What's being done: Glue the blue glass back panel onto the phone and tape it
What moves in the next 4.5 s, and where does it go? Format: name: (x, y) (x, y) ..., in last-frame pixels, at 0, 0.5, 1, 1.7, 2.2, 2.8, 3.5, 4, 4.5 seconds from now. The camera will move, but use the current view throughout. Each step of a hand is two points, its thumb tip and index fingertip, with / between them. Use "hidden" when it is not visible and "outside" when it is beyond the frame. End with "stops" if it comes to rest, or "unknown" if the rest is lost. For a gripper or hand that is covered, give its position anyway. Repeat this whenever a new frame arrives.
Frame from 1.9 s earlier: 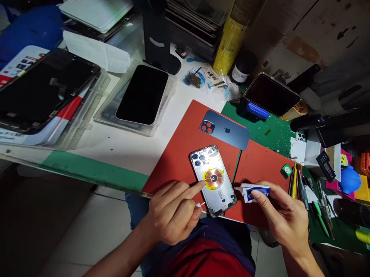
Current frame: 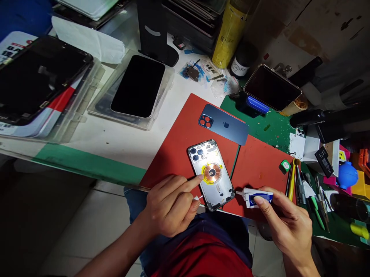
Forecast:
blue and white glue tube: (257, 199) (258, 202) (258, 206) (257, 210) (257, 212) (254, 214) (244, 235) (255, 185) (258, 199)
small white glue cap with pin: (197, 199) (197, 198) (196, 199) (196, 199) (196, 199) (196, 199) (174, 217) (152, 235) (167, 227)
left hand: (193, 198)/(192, 208) (191, 197)/(192, 210) (192, 197)/(191, 209) (191, 198)/(191, 210) (190, 198)/(190, 210) (189, 198)/(191, 211) (178, 152)/(187, 172) (139, 225)/(162, 235) (204, 169)/(205, 162)
right hand: (257, 199)/(257, 192) (258, 203)/(257, 196) (257, 207)/(258, 201) (256, 212)/(257, 205) (255, 213)/(258, 207) (253, 215)/(256, 210) (252, 230)/(241, 221) (266, 186)/(253, 182) (267, 196)/(254, 189)

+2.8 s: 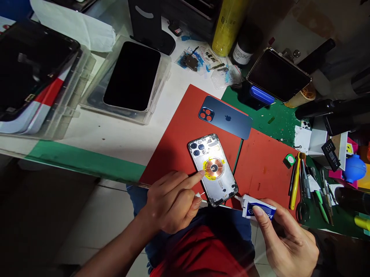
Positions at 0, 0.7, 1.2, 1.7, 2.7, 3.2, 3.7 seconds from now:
phone with exposed silver back and copper coil: (213, 169) (214, 171) (210, 175) (216, 172) (224, 177) stops
blue and white glue tube: (258, 209) (248, 231) (259, 180) (262, 195) (252, 152) (242, 149) (235, 147)
small white glue cap with pin: (198, 195) (175, 214) (153, 232) (168, 224) (195, 211) (197, 198) (203, 203)
left hand: (191, 194)/(192, 207) (178, 146)/(188, 167) (139, 224)/(164, 231) (205, 165)/(207, 157) (184, 197)/(197, 177) (190, 197)/(190, 203) (204, 196)/(199, 201)
right hand: (257, 210)/(259, 205) (257, 226)/(245, 216) (272, 182)/(257, 177) (273, 192)/(259, 184) (258, 144)/(248, 147) (241, 152)/(241, 146) (233, 148)/(234, 141)

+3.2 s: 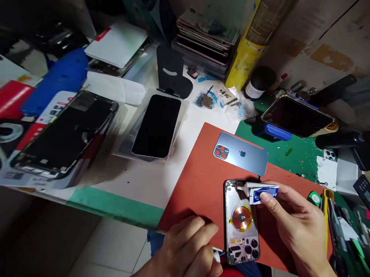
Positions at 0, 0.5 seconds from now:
blue and white glue tube: (262, 193) (254, 191)
left hand: (210, 257)/(210, 261) (222, 247)/(217, 252)
right hand: (261, 197)/(260, 188) (252, 193)/(252, 184)

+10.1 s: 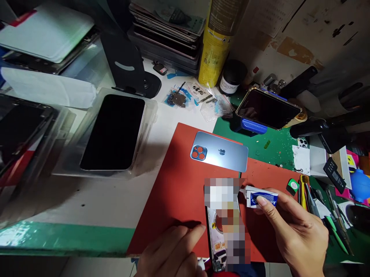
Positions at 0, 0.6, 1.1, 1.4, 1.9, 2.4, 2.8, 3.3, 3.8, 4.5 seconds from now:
blue and white glue tube: (261, 199) (262, 202) (263, 208) (264, 210) (266, 216) (268, 224) (268, 227) (270, 234) (271, 240) (273, 247)
small white glue cap with pin: hidden (201, 265) (200, 269) (200, 269) (200, 265) (200, 264) (202, 263) (203, 260) (203, 257) (197, 264)
right hand: (262, 201)/(262, 196) (262, 206)/(263, 198) (263, 210)/(264, 202) (263, 213)/(264, 204) (265, 219)/(265, 209) (266, 226)/(268, 215) (267, 231)/(268, 219) (269, 237)/(270, 224) (271, 242)/(272, 231) (272, 249)/(274, 238)

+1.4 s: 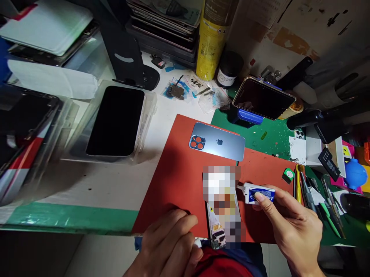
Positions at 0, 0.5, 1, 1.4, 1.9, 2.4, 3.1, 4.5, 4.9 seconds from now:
blue and white glue tube: (259, 195) (260, 200) (262, 206) (263, 210) (264, 216) (265, 221) (267, 227) (270, 241) (271, 246)
small white glue cap with pin: (198, 243) (198, 241) (198, 239) (200, 238) (201, 235) (201, 233) (195, 239) hidden hidden
left hand: (191, 244)/(192, 252) (188, 239)/(193, 249) (188, 237)/(194, 249) (199, 242)/(196, 243) (204, 225)/(201, 233) (202, 231)/(202, 235) (197, 238)/(196, 240) stops
right hand: (258, 197)/(259, 190) (259, 203)/(260, 194) (261, 208)/(262, 199) (262, 213)/(263, 203) (263, 218)/(265, 207) (265, 223)/(266, 213) (266, 229)/(268, 219) (270, 244)/(270, 232) (271, 249)/(272, 238)

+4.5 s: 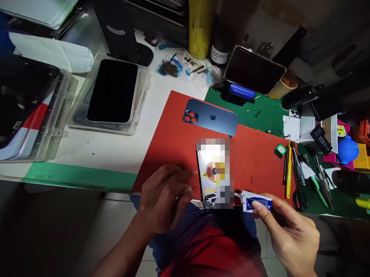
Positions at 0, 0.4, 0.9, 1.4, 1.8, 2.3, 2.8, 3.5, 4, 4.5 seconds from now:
blue and white glue tube: (256, 203) (257, 206) (257, 209) (257, 212) (256, 213) (254, 221) (255, 245) (213, 263) (229, 262) (229, 257)
left hand: (187, 191)/(188, 194) (188, 191)/(189, 194) (188, 191)/(188, 194) (187, 191)/(189, 194) (187, 191)/(188, 194) (187, 189)/(188, 194) outside outside outside outside
right hand: (256, 205)/(257, 196) (257, 208)/(258, 200) (257, 212)/(258, 203) (257, 214)/(258, 205) (257, 217)/(258, 208) (252, 222)/(254, 214) (262, 250)/(245, 225) (215, 264)/(197, 254) outside outside

